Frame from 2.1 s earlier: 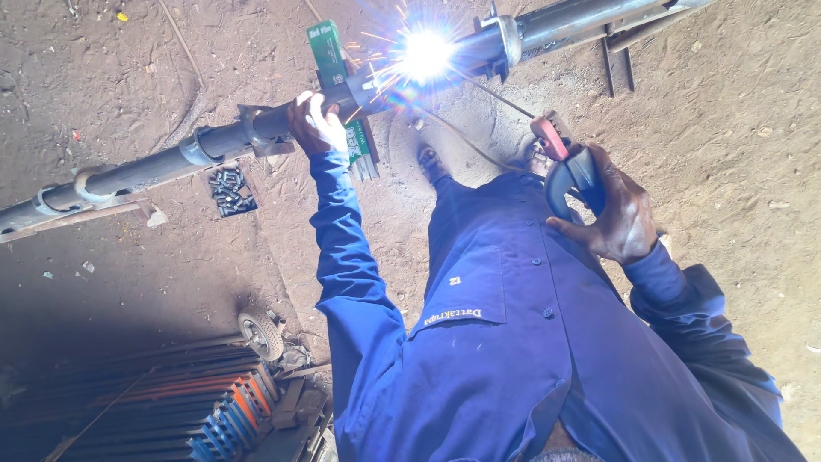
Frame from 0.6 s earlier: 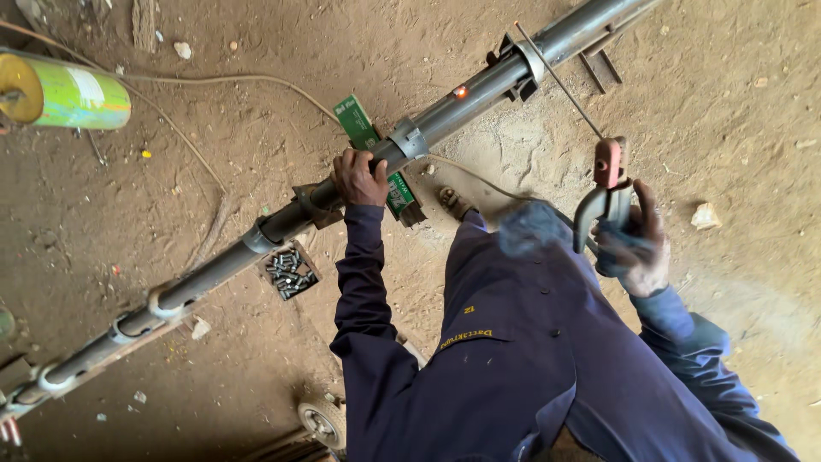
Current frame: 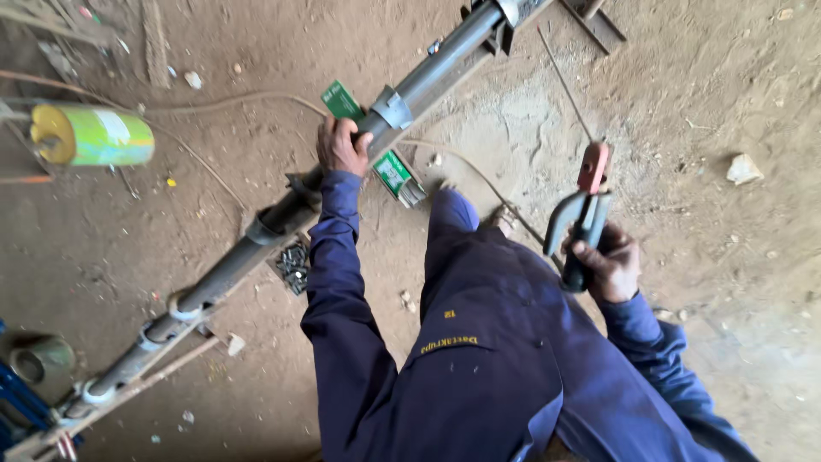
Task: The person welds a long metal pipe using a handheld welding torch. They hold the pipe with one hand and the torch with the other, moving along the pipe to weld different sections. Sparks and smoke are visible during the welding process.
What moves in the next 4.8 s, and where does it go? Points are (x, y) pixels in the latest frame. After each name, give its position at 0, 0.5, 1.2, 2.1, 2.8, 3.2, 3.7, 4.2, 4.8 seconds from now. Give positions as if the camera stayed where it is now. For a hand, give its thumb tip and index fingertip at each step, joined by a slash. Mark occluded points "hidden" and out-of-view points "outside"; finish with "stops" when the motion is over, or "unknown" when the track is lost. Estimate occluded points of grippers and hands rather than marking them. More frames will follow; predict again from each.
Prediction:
red and black welding electrode holder: (585, 212) (493, 224) (429, 213) (425, 210) (421, 207) stops
left hand: (370, 132)/(351, 130) (375, 131)/(361, 115) (386, 131)/(369, 122) stops
right hand: (575, 246)/(577, 230) (485, 248)/(499, 226) (418, 238)/(452, 221) (412, 234)/(445, 218) (410, 233)/(439, 215) stops

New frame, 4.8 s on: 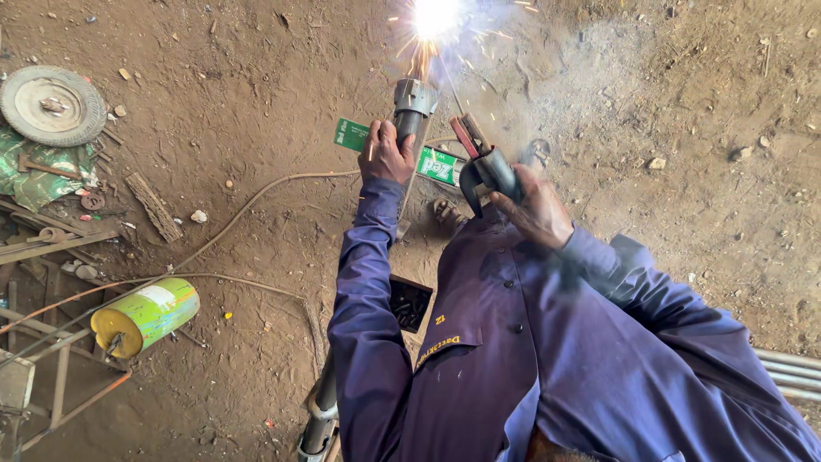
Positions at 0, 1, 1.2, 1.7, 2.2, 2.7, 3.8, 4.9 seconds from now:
red and black welding electrode holder: (488, 168) (488, 158) (493, 158) (542, 166) (560, 177) (607, 136) (590, 138) (539, 191)
left hand: (413, 133)/(391, 132) (411, 127)/(394, 118) (405, 117)/(394, 114) (401, 112)/(393, 111) (402, 128)/(386, 121) (408, 90)/(370, 70) (394, 235)/(354, 228) (388, 231)/(355, 215)
right hand: (496, 198)/(505, 171) (493, 189)/(501, 176) (498, 187)/(509, 166) (533, 194)/(543, 180) (547, 203)/(558, 197) (599, 163)/(612, 148) (618, 185)/(595, 120) (570, 235)/(542, 171)

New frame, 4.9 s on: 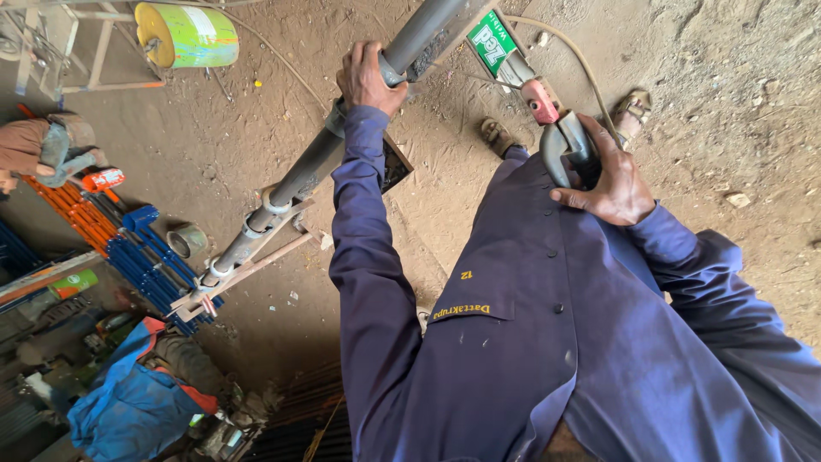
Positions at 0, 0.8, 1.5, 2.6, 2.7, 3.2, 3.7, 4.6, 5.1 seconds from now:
red and black welding electrode holder: (562, 136) (543, 137) (539, 137) (533, 138) (533, 138) (532, 138) (601, 138) (797, 76) outside
welding cable: (588, 71) (588, 71) (588, 71) (588, 71) (588, 71) (588, 71) (588, 71) (588, 71) (612, 36)
left hand: (404, 83)/(379, 44) (399, 88)/(376, 46) (399, 86)/(377, 46) (399, 90)/(379, 49) (401, 88)/(381, 51) (390, 83)/(380, 49) (394, 86)/(376, 48) (389, 84)/(366, 42) (464, 66)/(433, 27)
right hand: (555, 199)/(583, 116) (538, 203)/(565, 115) (534, 202)/(559, 115) (528, 200)/(556, 117) (527, 201)/(556, 117) (528, 200)/(556, 116) (584, 197)/(630, 120) (748, 178)/outside (674, 75)/outside

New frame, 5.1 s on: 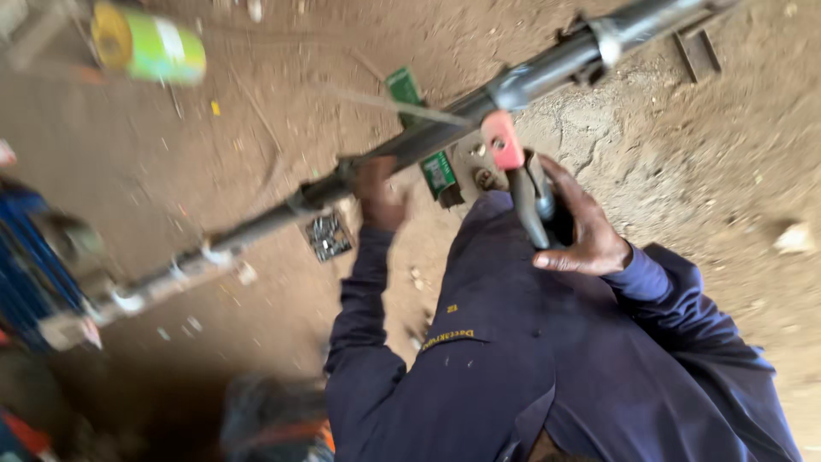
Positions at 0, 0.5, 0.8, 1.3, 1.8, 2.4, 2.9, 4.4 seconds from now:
red and black welding electrode holder: (527, 184) (434, 67) (454, 28) (462, 32) (454, 48) (449, 55) (448, 59) (449, 66)
welding cable: (502, 217) (507, 183) (524, 139) (545, 120) (550, 120) (548, 124) (547, 129) (543, 128)
left hand: (409, 187)/(391, 158) (517, 201)/(509, 199) (525, 187)/(518, 183) (529, 191)/(523, 186) (536, 189)/(530, 195) (536, 190)/(530, 198) (540, 191)/(531, 203) (528, 196)/(528, 198)
right hand: (530, 263)/(543, 155) (475, 123)/(429, 57) (504, 73)/(441, 7) (495, 47)/(452, 30) (483, 61)/(444, 42) (477, 67)/(439, 49) (475, 65)/(443, 53) (491, 82)/(443, 45)

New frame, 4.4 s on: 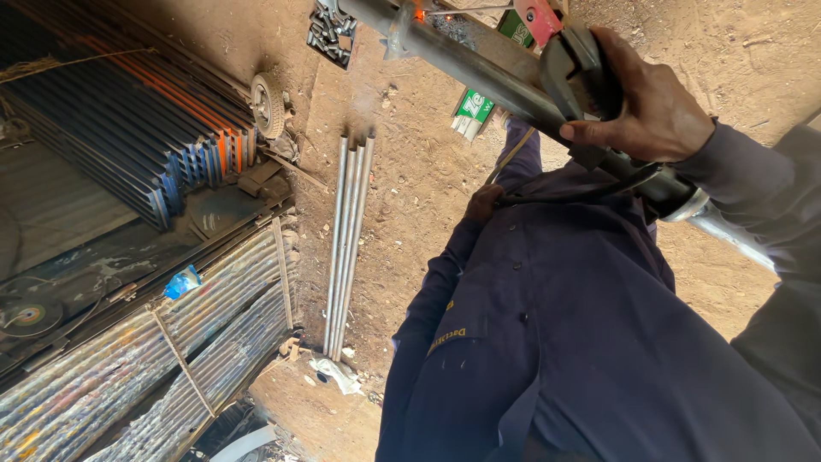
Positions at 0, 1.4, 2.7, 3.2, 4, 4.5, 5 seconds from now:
red and black welding electrode holder: (572, 67) (569, 62) (568, 57) (561, 56) (553, 76) (550, 78) (545, 77)
left hand: (508, 188)/(506, 189) (516, 195)/(505, 189) (507, 188)/(504, 188) (511, 190)/(505, 191) (525, 194)/(508, 187) stops
right hand: (572, 137)/(600, 28) (564, 130)/(580, 33) (563, 127)/(592, 19) (555, 125)/(580, 15) (562, 151)/(577, 26) (561, 151)/(577, 30) (555, 151)/(571, 29)

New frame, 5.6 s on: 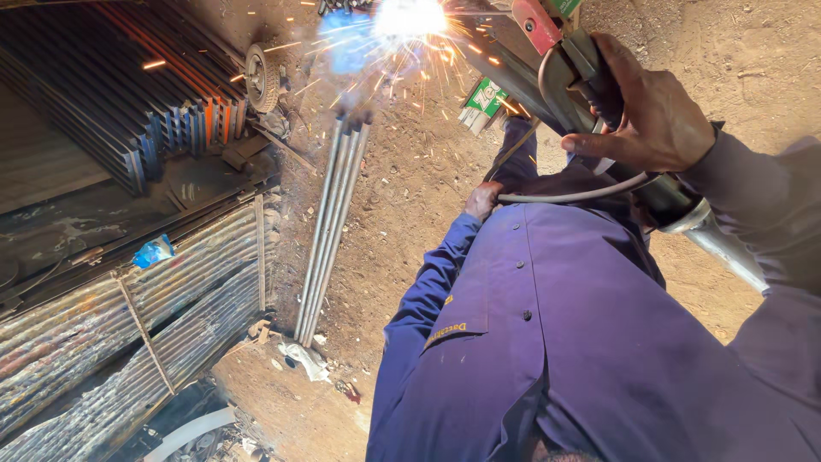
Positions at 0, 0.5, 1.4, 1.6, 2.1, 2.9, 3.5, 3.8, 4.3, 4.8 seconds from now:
red and black welding electrode holder: (571, 71) (570, 67) (572, 59) (572, 59) (574, 61) (577, 33) (534, 117) (543, 127) (539, 106) (477, 104)
welding cable: (558, 199) (558, 197) (557, 196) (557, 197) (558, 195) (542, 165) (489, 166) (496, 147) stops
left hand: (525, 200)/(509, 185) (523, 196)/(513, 181) (520, 198)/(515, 174) (522, 199)/(515, 169) (523, 197)/(514, 173) (511, 149)/(509, 137) (479, 160)/(478, 147) (440, 103)/(436, 88) (423, 3)/outside outside
right hand: (570, 145)/(601, 28) (568, 143)/(596, 27) (568, 133)/(599, 12) (570, 132)/(599, 15) (567, 129)/(604, 17) (559, 120)/outside (508, 151)/(556, 91) (502, 162)/(570, 112) (492, 153)/(566, 104) (427, 118)/(499, 118)

